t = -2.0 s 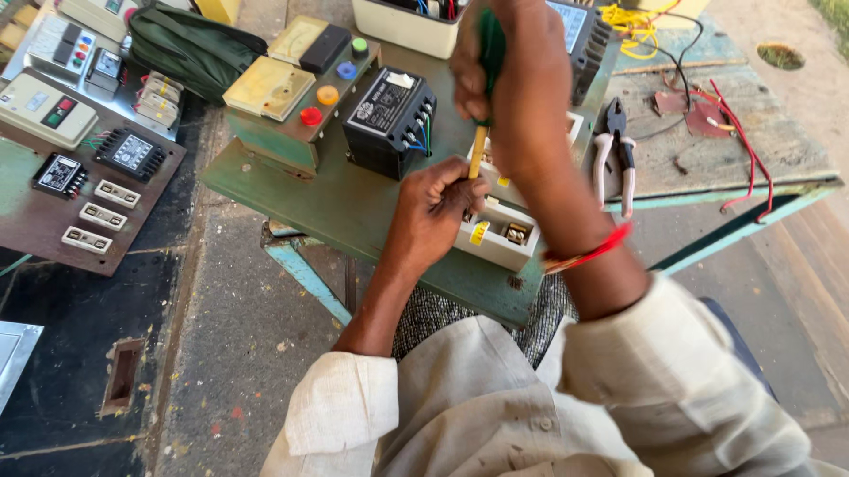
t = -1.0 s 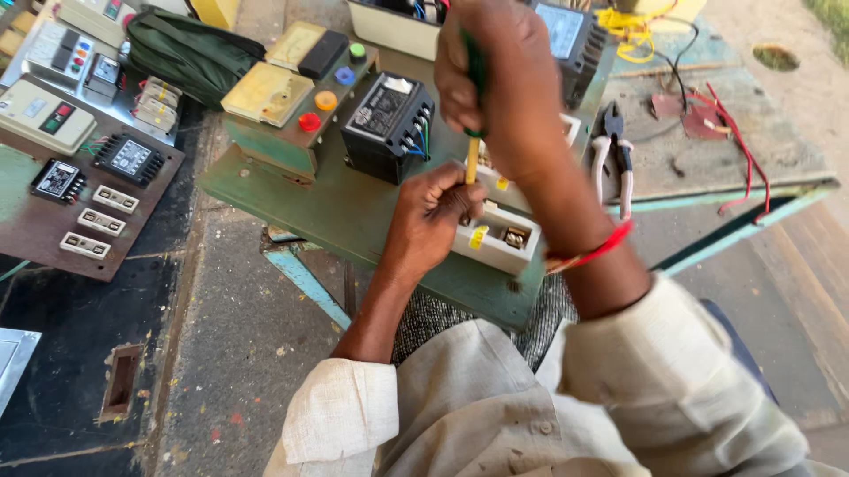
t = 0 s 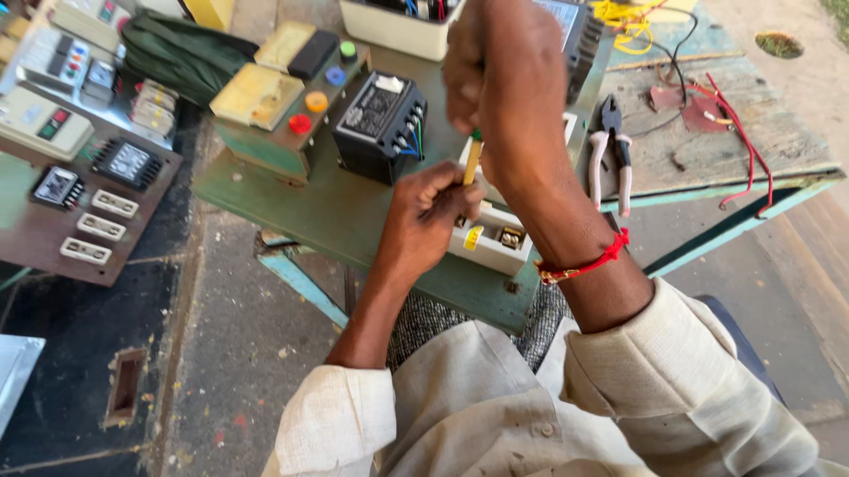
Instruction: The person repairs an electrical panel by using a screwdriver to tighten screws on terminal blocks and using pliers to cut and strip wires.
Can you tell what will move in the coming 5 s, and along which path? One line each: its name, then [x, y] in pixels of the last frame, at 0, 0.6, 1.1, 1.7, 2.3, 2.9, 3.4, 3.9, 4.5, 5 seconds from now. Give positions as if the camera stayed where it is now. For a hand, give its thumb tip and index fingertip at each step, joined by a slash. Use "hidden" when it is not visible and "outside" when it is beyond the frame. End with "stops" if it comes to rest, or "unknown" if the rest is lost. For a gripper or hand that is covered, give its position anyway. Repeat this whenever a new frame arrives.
green-handled screwdriver: [478, 130] [477, 122] [475, 132] [581, 41] [538, 225] [553, 247] [559, 246] [558, 247] stops
left hand: [480, 185]/[481, 193] [480, 186]/[481, 199] [480, 188]/[481, 197] [469, 219]/[468, 192] [500, 232]/[471, 189] [463, 195]/[480, 203] [415, 238]/[425, 215] [408, 229]/[416, 219] [412, 233]/[422, 227] [422, 244]/[426, 231]
right hand: outside/[485, 67] outside/[477, 68] outside/[497, 64] outside [504, 246]/[510, 219] [515, 265]/[524, 234] [520, 257]/[523, 229] stops

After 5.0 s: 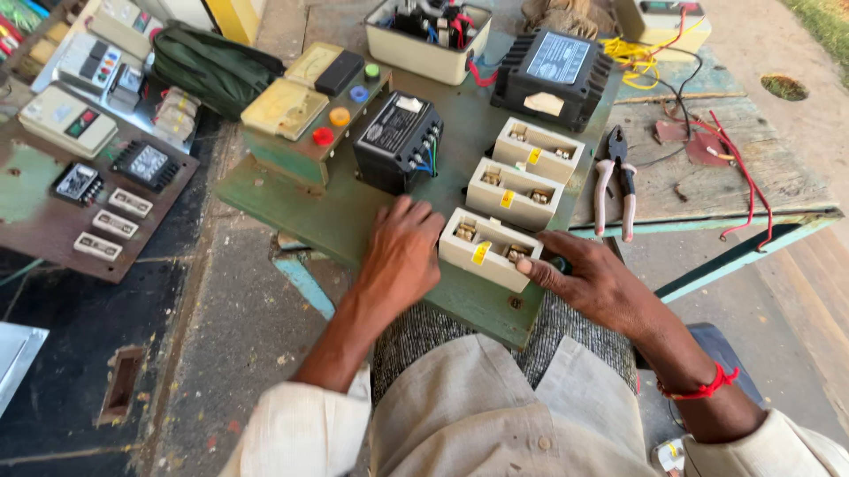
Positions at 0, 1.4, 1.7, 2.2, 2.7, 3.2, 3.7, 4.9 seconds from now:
green-handled screwdriver: [557, 264] [629, 172] [633, 167] [686, 151] [677, 152] [679, 146] [673, 148] [689, 145]
left hand: [428, 250]/[433, 238] [529, 284]/[502, 230] [527, 284]/[503, 226] [549, 261]/[519, 234] [539, 252]/[513, 241] [422, 159]/[383, 103] [416, 173]/[367, 97] [402, 165]/[362, 129]
right hand: [521, 267]/[525, 244] [553, 170]/[580, 128] [552, 175]/[577, 136] [598, 140]/[613, 139] [595, 148]/[613, 142] [605, 137]/[620, 134] [604, 144]/[616, 137] [584, 190]/[597, 156]

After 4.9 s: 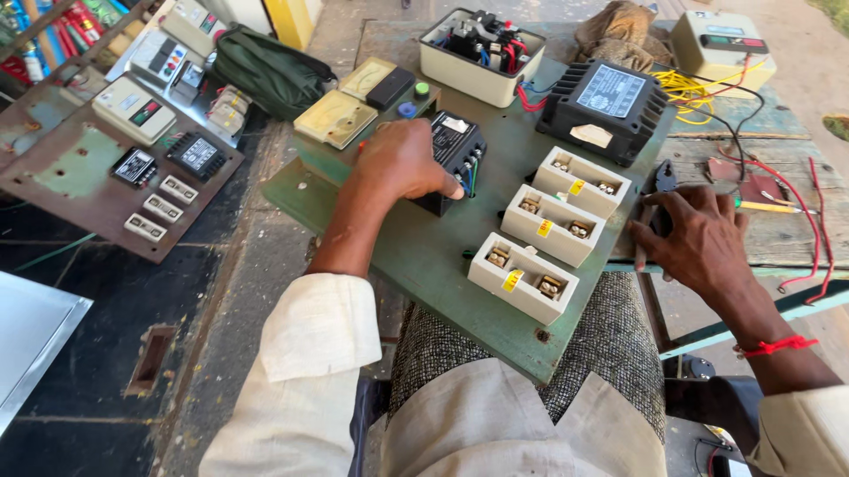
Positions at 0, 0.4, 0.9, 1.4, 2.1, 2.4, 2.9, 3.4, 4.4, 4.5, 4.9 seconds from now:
pink-handled pliers: [659, 212] [659, 212] [671, 209] [698, 227] [690, 210] [679, 209] [678, 207] [686, 207] [580, 146] [584, 153] [671, 182]
left hand: [453, 194]/[418, 155] [455, 193]/[418, 159] [457, 193]/[425, 129] [579, 350]/[562, 265] [595, 334]/[545, 272] [438, 204]/[427, 170] [375, 183]/[300, 105] [417, 114]/[361, 57] [431, 114]/[405, 64] [436, 105]/[407, 61] [469, 200]/[453, 133]
right hand: [635, 236]/[651, 203] [634, 243]/[661, 200] [662, 220]/[702, 199] [672, 249]/[704, 205] [661, 239]/[693, 211] [658, 241]/[692, 204] [656, 240]/[690, 212] [659, 235]/[690, 224] [571, 200]/[559, 161] [577, 204]/[569, 159] [651, 220]/[673, 171]

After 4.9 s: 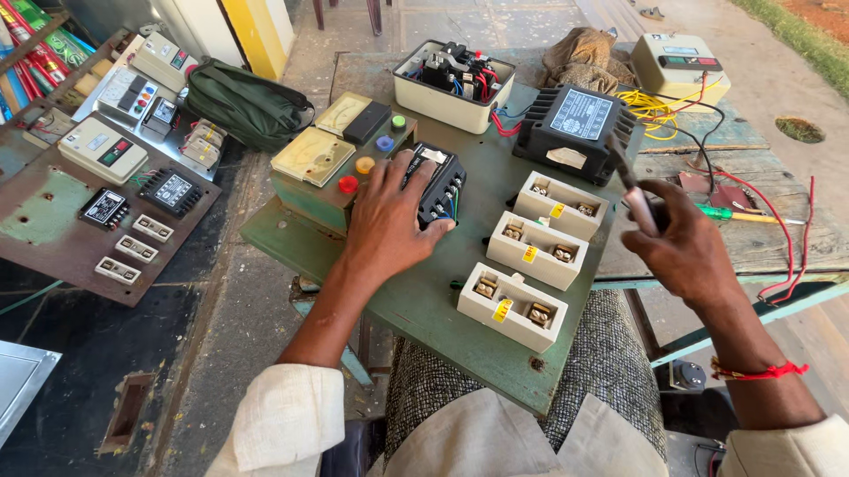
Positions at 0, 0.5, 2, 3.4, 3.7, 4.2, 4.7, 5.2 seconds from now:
pink-handled pliers: [639, 201] [656, 219] [659, 227] stops
green metal electrical panel: [451, 216] [451, 216] [470, 217] [388, 47] [357, 48] [374, 44] [397, 42] [402, 47]
left hand: [447, 229]/[427, 164] [445, 290]/[445, 220] [553, 341]/[511, 256] [329, 124]/[268, 110] [279, 107]/[207, 93] [275, 104]/[216, 80] [302, 120]/[257, 111] [307, 141]/[263, 147]
right hand: [625, 237]/[641, 188] [636, 226]/[668, 209] [617, 282]/[591, 276] outside [582, 193]/[609, 165] [643, 223]/[658, 213] [385, 208]/[395, 184] [349, 181]/[362, 183]

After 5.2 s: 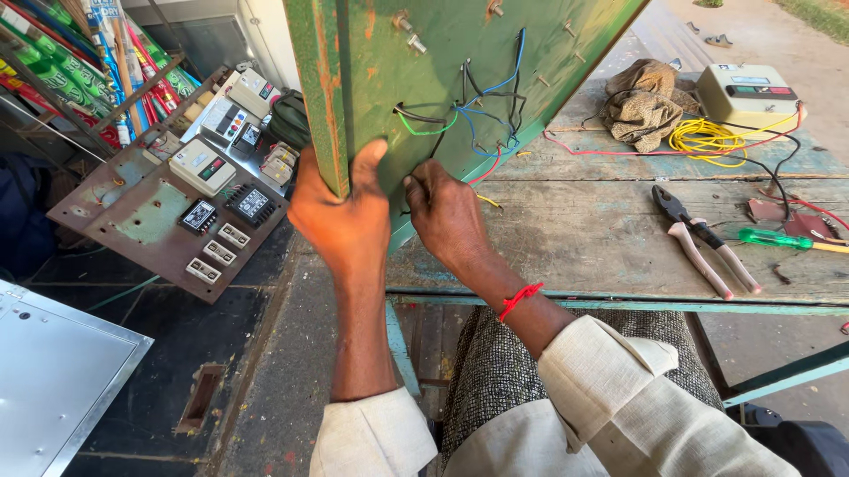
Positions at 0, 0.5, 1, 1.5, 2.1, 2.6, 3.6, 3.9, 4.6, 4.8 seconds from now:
green metal electrical panel: [458, 73] [460, 75] [448, 85] [443, 96] [439, 110] [436, 113] [404, 101] [396, 127] [461, 71] [487, 57]
left hand: [381, 141]/[348, 146] [388, 169]/[358, 179] [382, 172]/[357, 175] [385, 171]/[354, 171] [387, 173]/[354, 165] [384, 173]/[355, 166] [367, 190]/[342, 190] [367, 196]/[318, 205] [427, 147]/[407, 149] [432, 138]/[414, 133]
right hand: [408, 181]/[418, 184] [410, 202]/[418, 190] [410, 180]/[414, 199] [410, 180]/[411, 193] [411, 182]/[413, 198] [412, 178]/[412, 199] [614, 44]/[632, 27] [607, 50]/[604, 54] [700, 35]/[722, 25] [541, 174]/[537, 162]

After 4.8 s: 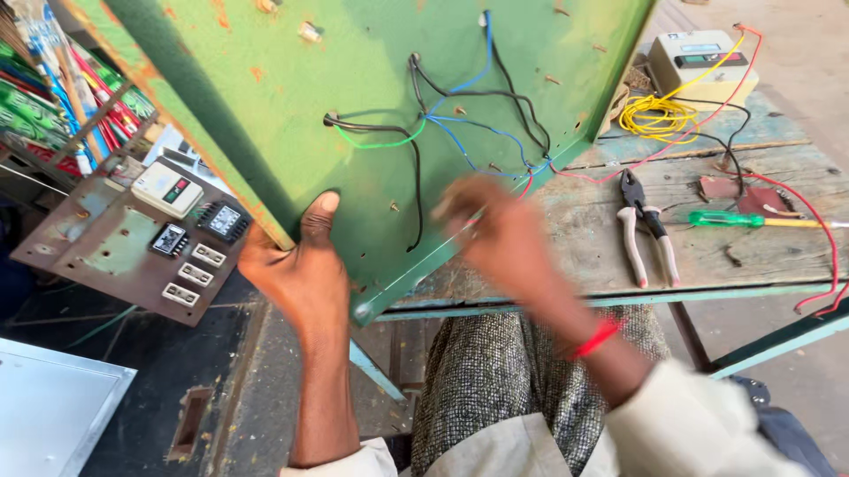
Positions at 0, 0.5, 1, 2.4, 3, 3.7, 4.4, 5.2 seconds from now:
pink-handled pliers: [642, 220] [642, 220] [642, 220] [461, 282] stops
green metal electrical panel: [378, 93] [361, 118] [346, 120] [409, 133] [411, 152] [416, 163] stops
left hand: [327, 196]/[307, 191] [298, 234]/[273, 223] [301, 239]/[276, 228] [308, 257]/[287, 238] [314, 260]/[296, 257] stops
right hand: [472, 206]/[466, 193] [375, 249]/[393, 241] [428, 250]/[435, 238] [478, 351]/[484, 290] [472, 351]/[498, 322] [483, 355]/[495, 321] [489, 358]/[505, 322] [481, 357]/[486, 317]

